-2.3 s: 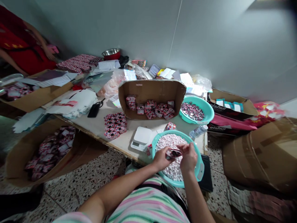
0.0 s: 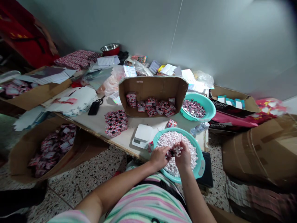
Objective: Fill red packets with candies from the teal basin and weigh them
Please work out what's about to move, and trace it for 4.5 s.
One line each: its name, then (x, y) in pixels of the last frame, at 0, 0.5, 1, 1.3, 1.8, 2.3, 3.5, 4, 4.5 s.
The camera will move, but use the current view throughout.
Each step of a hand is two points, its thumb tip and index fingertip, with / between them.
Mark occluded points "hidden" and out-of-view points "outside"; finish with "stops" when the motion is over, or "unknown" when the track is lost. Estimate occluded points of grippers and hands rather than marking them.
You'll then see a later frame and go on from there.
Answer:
red candy packet: (171, 154) (171, 154) (172, 153) (170, 152) (171, 153) (171, 153) (170, 153) (172, 152) (157, 145)
left hand: (171, 158)/(171, 151) (171, 160)/(172, 153) (173, 159)/(173, 151) (173, 157)/(171, 149) (175, 159)/(172, 150) (171, 159)/(171, 150) (171, 158)/(174, 150) (172, 156)/(172, 147) (160, 149)/(159, 142)
right hand: (181, 141)/(180, 145) (181, 141)/(179, 146) (188, 141)/(183, 147) (183, 148)/(183, 148) (177, 152)/(177, 153) (187, 143)/(188, 148) (182, 140)/(178, 146) (197, 142)/(192, 147) (189, 151)/(185, 155)

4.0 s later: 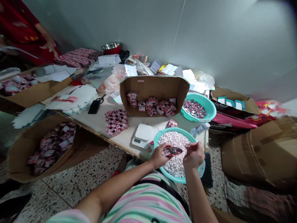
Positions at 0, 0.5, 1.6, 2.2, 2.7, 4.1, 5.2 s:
red candy packet: (172, 151) (158, 145) (143, 127) (143, 127) (143, 127) (142, 129) (122, 138)
left hand: (172, 156)/(172, 147) (160, 149)/(160, 141) (142, 129)/(143, 125) (128, 138)/(129, 130) (128, 149)/(131, 147) (139, 131)/(142, 127) (121, 141)/(122, 136)
right hand: (198, 142)/(193, 147) (190, 151)/(186, 155) (158, 149)/(165, 145) (158, 149)/(165, 146) (158, 149)/(165, 147) (138, 150)/(142, 144) (138, 149)/(143, 144)

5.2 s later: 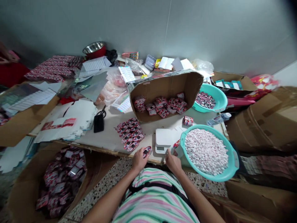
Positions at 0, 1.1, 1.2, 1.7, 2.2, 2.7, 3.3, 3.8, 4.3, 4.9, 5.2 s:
red candy packet: (147, 151) (147, 151) (148, 151) (147, 151) (147, 151) (156, 139) (165, 132) (164, 133) (164, 133) (164, 132) (174, 131)
left hand: (148, 155)/(146, 149) (149, 155)/(147, 149) (149, 154)/(147, 149) (149, 155)/(147, 149) (149, 154)/(147, 149) (157, 142)/(157, 137) (165, 137)/(165, 128) (148, 154)/(147, 157) (147, 157)/(145, 160) (165, 135)/(163, 128) (176, 135)/(176, 128)
right hand: (167, 157)/(169, 149) (168, 157)/(169, 150) (168, 157)/(169, 153) (169, 162)/(171, 166) (169, 162)/(171, 165) (172, 168)/(173, 171) (187, 179)/(186, 184) (205, 161)/(204, 164) (199, 160)/(197, 163) (206, 165)/(203, 168) (215, 163)/(212, 167)

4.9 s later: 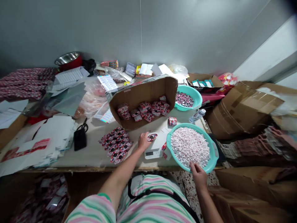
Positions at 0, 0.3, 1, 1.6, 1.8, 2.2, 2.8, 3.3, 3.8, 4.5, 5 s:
red candy packet: (152, 138) (159, 135) (182, 137) (182, 140) (184, 141) (182, 141) (157, 138) (144, 140) (150, 139) stops
left hand: (152, 141)/(150, 133) (161, 139)/(160, 132) (182, 139)/(185, 133) (183, 141)/(186, 135) (184, 142)/(187, 136) (183, 144)/(184, 137) (165, 141)/(159, 138) (150, 142)/(144, 140) (153, 142)/(150, 138) (153, 142)/(150, 136) (145, 157)/(140, 149)
right hand: (191, 163)/(190, 167) (199, 159)/(197, 163) (209, 156)/(207, 161) (208, 153)/(205, 157) (207, 152)/(205, 157) (206, 152)/(204, 156) (207, 155)/(205, 159) (205, 159)/(204, 162) (201, 164)/(200, 167) (198, 167)/(198, 171) (196, 166)/(195, 171)

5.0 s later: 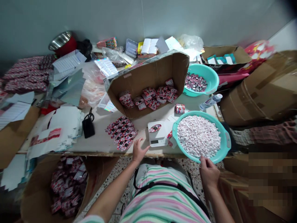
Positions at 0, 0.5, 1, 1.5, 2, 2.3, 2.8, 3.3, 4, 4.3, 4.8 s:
red candy packet: (155, 128) (155, 128) (155, 128) (163, 125) (190, 126) (189, 127) (165, 121) (155, 127) stops
left hand: (148, 146)/(143, 138) (142, 153)/(138, 146) (153, 139)/(148, 128) (162, 131)/(163, 124) (189, 128)/(193, 124) (189, 129)/(193, 124) (169, 126)/(164, 121) (156, 131)/(153, 126) (149, 146)/(143, 139) (146, 157)/(141, 151) (144, 158)/(143, 156)
right hand: (202, 158)/(201, 161) (196, 159)/(195, 162) (195, 157)/(195, 160) (209, 161)/(207, 164) (212, 158)/(209, 162) (214, 160)/(211, 162) (212, 159)/(208, 162) (209, 158)/(206, 160) (205, 156)/(204, 159) (200, 152)/(199, 155) (201, 151)/(200, 153)

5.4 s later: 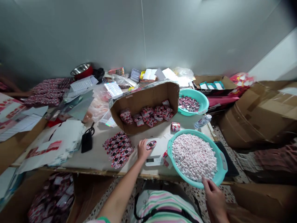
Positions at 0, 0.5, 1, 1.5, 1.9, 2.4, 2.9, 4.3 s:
red candy packet: (151, 145) (177, 138) (180, 143) (159, 143) (152, 145) (152, 146) (152, 146) (143, 160)
left hand: (150, 148)/(148, 140) (176, 141)/(178, 133) (179, 145)/(184, 140) (162, 147)/(159, 141) (153, 150)/(151, 143) (142, 161)/(141, 159) (145, 159)/(146, 162) (141, 166)/(142, 156)
right hand: (203, 179)/(202, 183) (205, 181)/(203, 181) (209, 182)/(205, 182) (208, 182)/(205, 185) (208, 185)/(206, 187) (203, 184)/(201, 186) (195, 182)/(196, 186) (159, 162)/(162, 161)

